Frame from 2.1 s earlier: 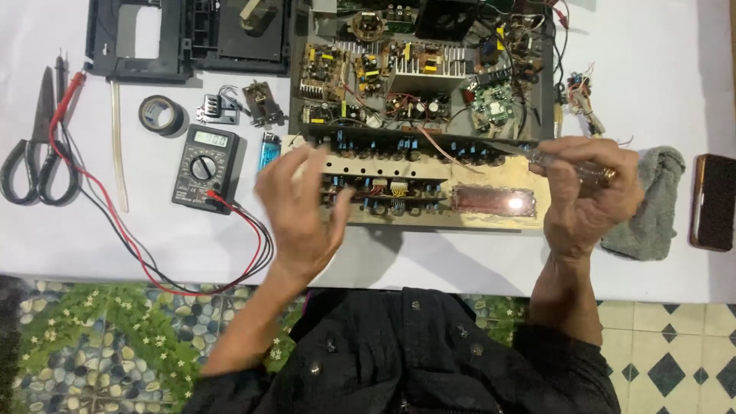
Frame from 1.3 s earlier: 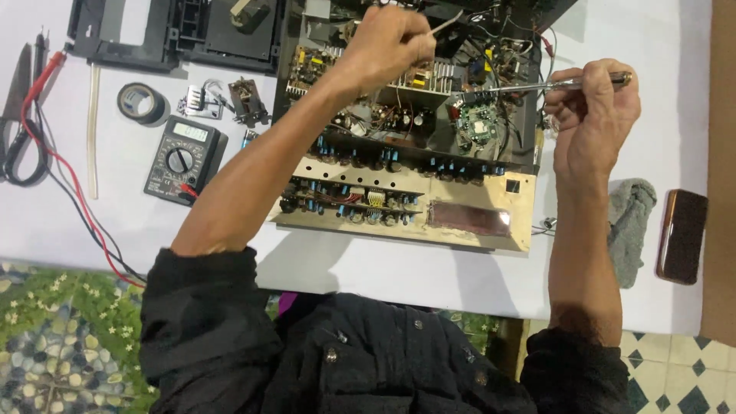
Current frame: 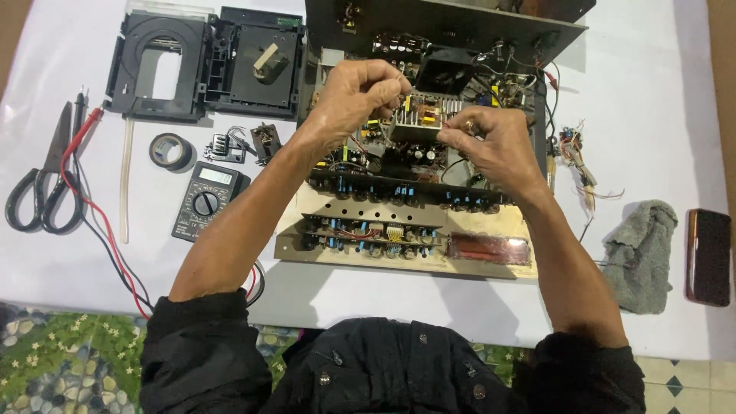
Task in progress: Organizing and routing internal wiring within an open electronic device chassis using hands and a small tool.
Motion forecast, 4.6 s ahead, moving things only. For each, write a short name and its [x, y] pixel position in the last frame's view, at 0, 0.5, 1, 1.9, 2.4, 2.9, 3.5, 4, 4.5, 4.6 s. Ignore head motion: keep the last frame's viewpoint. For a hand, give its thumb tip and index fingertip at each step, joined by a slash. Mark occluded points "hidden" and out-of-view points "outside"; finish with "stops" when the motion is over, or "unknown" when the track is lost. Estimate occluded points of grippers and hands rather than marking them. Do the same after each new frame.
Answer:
screwdriver with clear handle and brass cap: [466, 127] [468, 114] [462, 127] [465, 114] [460, 120] [497, 103] [506, 109] [503, 105] [499, 110] [509, 111]
thin red and white wire: [405, 97] [413, 116] [423, 117] [444, 93] [442, 98] [446, 101] [450, 90] [454, 104] stops
left hand: [399, 84]/[406, 93] [403, 124]/[416, 117] [418, 110]/[424, 111] [437, 99]/[439, 100] [434, 96]/[433, 106] [443, 97]/[439, 111] [443, 89]/[444, 93] [454, 107]/[450, 109] [448, 102]/[445, 111] [440, 97]/[440, 104]
right hand: [438, 134]/[442, 133] [437, 118]/[437, 114] [430, 118]/[437, 119] [435, 106]/[436, 114] [433, 104]/[436, 116] [456, 92]/[455, 91] [467, 87]/[469, 89] [460, 93]/[465, 97] [459, 93]/[462, 100] [468, 93]/[468, 97]

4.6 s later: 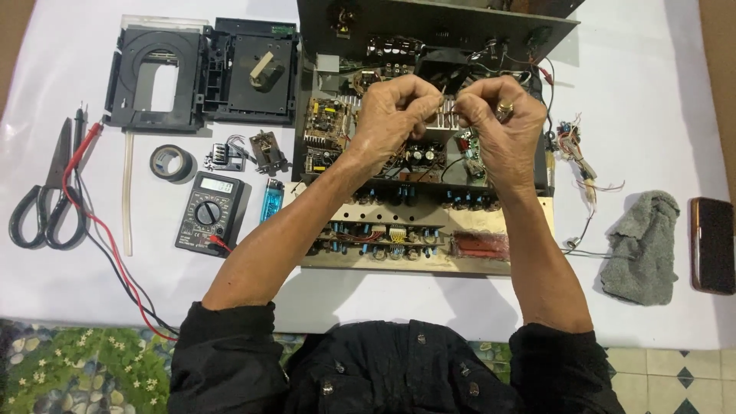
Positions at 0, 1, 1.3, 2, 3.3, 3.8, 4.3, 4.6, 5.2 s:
screwdriver with clear handle and brass cap: [504, 109] [494, 112] [477, 135] [512, 114] [493, 125] [493, 125] [495, 127] [498, 124] [500, 130]
thin red and white wire: [449, 100] [450, 114] [445, 111] [458, 113] [450, 110] [453, 111] [450, 115] [456, 115] [458, 121]
left hand: [435, 98]/[435, 105] [447, 114]/[445, 119] [435, 115]/[439, 123] [457, 120]/[457, 118] [446, 110]/[445, 108] [449, 114]/[449, 108] [449, 117]/[451, 116] [456, 122]/[455, 118] [456, 131]/[455, 136]
right hand: [463, 93]/[463, 97] [458, 100]/[457, 110] [442, 112]/[449, 117] [463, 107]/[467, 107] [445, 116]/[458, 99] [446, 124]/[462, 93] [452, 119]/[460, 107] [460, 106]/[465, 108] [464, 114]/[466, 120]

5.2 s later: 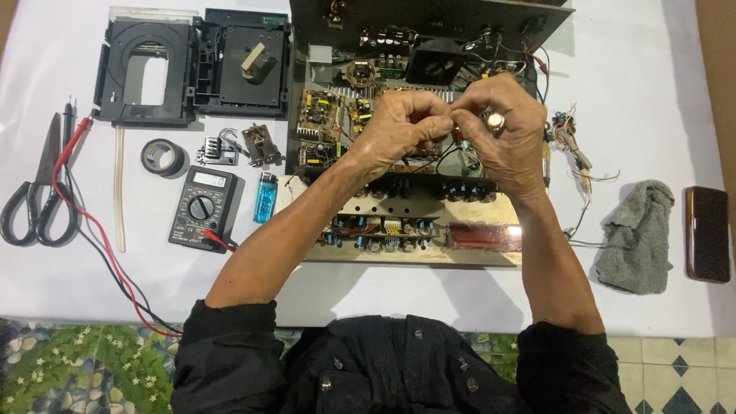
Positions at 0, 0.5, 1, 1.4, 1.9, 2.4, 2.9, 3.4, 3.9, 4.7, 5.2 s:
screwdriver with clear handle and brass cap: [493, 120] [490, 114] [472, 132] [486, 135] [488, 106] [488, 93] [516, 116] [499, 104] [537, 113] [538, 122] [498, 110]
left hand: [449, 121]/[449, 126] [437, 114]/[438, 124] [443, 113]/[439, 121] [443, 118]/[441, 129] [447, 112]/[439, 120] [441, 109]/[439, 112] [449, 111]/[443, 120] [451, 121]/[444, 124] stops
right hand: [457, 103]/[459, 109] [451, 103]/[455, 109] [453, 103]/[462, 113] [444, 121]/[443, 108] [457, 103]/[466, 107] [464, 102]/[457, 116] [454, 115]/[460, 103] [471, 117]/[468, 130] [468, 117]/[465, 112] [475, 117]/[478, 112] [473, 120]/[467, 136]

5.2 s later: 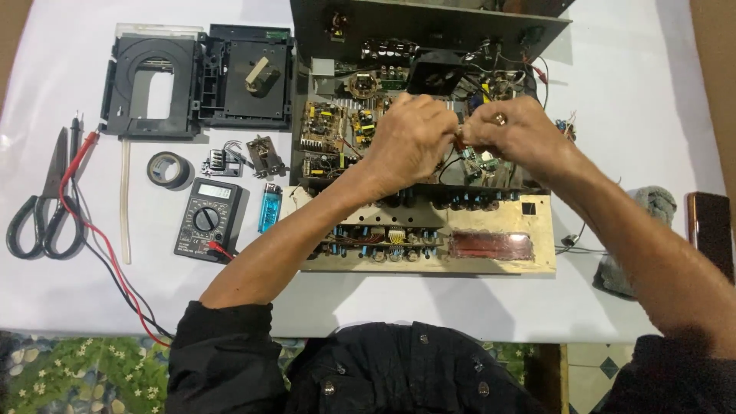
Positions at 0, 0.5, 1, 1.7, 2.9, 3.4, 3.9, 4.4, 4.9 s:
screwdriver with clear handle and brass cap: [499, 120] [487, 143] [487, 154] [495, 118] [463, 142] [481, 126] [491, 118] [482, 150] [484, 119]
thin red and white wire: [459, 131] [454, 125] [448, 128] [451, 117] [450, 116] [445, 121] [448, 125] stops
left hand: [448, 129]/[448, 135] [448, 130]/[444, 137] [438, 133]/[444, 137] [447, 120]/[441, 129] [449, 114]/[440, 122] [447, 119]/[438, 129] [444, 130]/[443, 132] [448, 131]/[444, 137] [443, 126]/[440, 137]
right hand: [474, 130]/[469, 146] [462, 122]/[466, 125] [457, 133]/[461, 132] [454, 117]/[458, 115] [453, 115]/[457, 123] [450, 121]/[453, 125] [453, 122]/[458, 123] [446, 126]/[452, 128] [459, 120]/[458, 129]

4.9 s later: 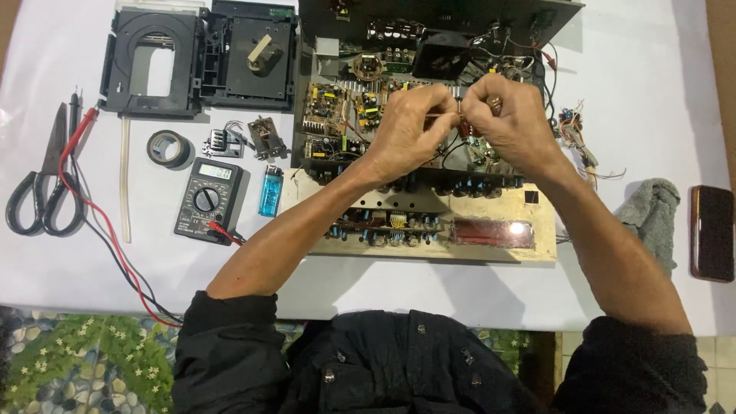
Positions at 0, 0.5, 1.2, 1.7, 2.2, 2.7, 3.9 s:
screwdriver with clear handle and brass cap: [495, 105] [496, 120] [498, 103] [505, 111] [493, 133] [532, 124] [491, 134]
left hand: [452, 111]/[449, 122] [455, 117]/[439, 122] [449, 112]/[450, 114] [453, 115]/[448, 125] [457, 111]/[446, 124] [453, 122]/[447, 128] [448, 126]/[455, 124]
right hand: [469, 105]/[467, 115] [451, 118]/[453, 115] [468, 113]/[470, 126] [473, 107]/[467, 104] [464, 104]/[472, 106] [464, 113]/[474, 115] [463, 112]/[473, 120]

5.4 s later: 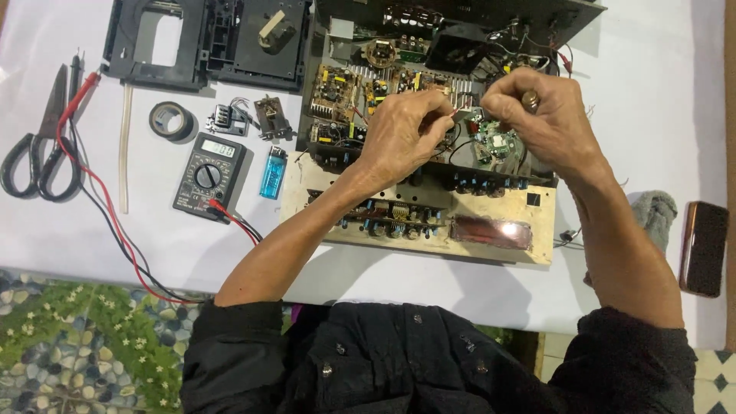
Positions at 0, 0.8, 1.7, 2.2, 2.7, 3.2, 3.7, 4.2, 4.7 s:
screwdriver with clear handle and brass cap: [530, 101] [528, 149] [540, 166] [534, 164] [531, 198] [521, 191] [530, 191] [558, 171] [557, 163]
thin red and white wire: [458, 113] [435, 159] [460, 156] [448, 156] [455, 166] [469, 169] [477, 171] stops
left hand: [448, 115]/[449, 119] [475, 227]/[482, 209] [463, 176]/[459, 142] [430, 143]/[427, 148] [440, 161]/[441, 163] [461, 193]/[470, 195] [461, 164]/[468, 172] [459, 163]/[470, 175] [467, 167]/[470, 175]
right hand: [487, 97]/[489, 106] [484, 150]/[493, 125] [490, 166]/[503, 135] [499, 153]/[500, 154] [497, 188]/[496, 189] [478, 174]/[477, 174] [497, 175]/[505, 177] [522, 147]/[523, 159] [517, 141]/[524, 148]

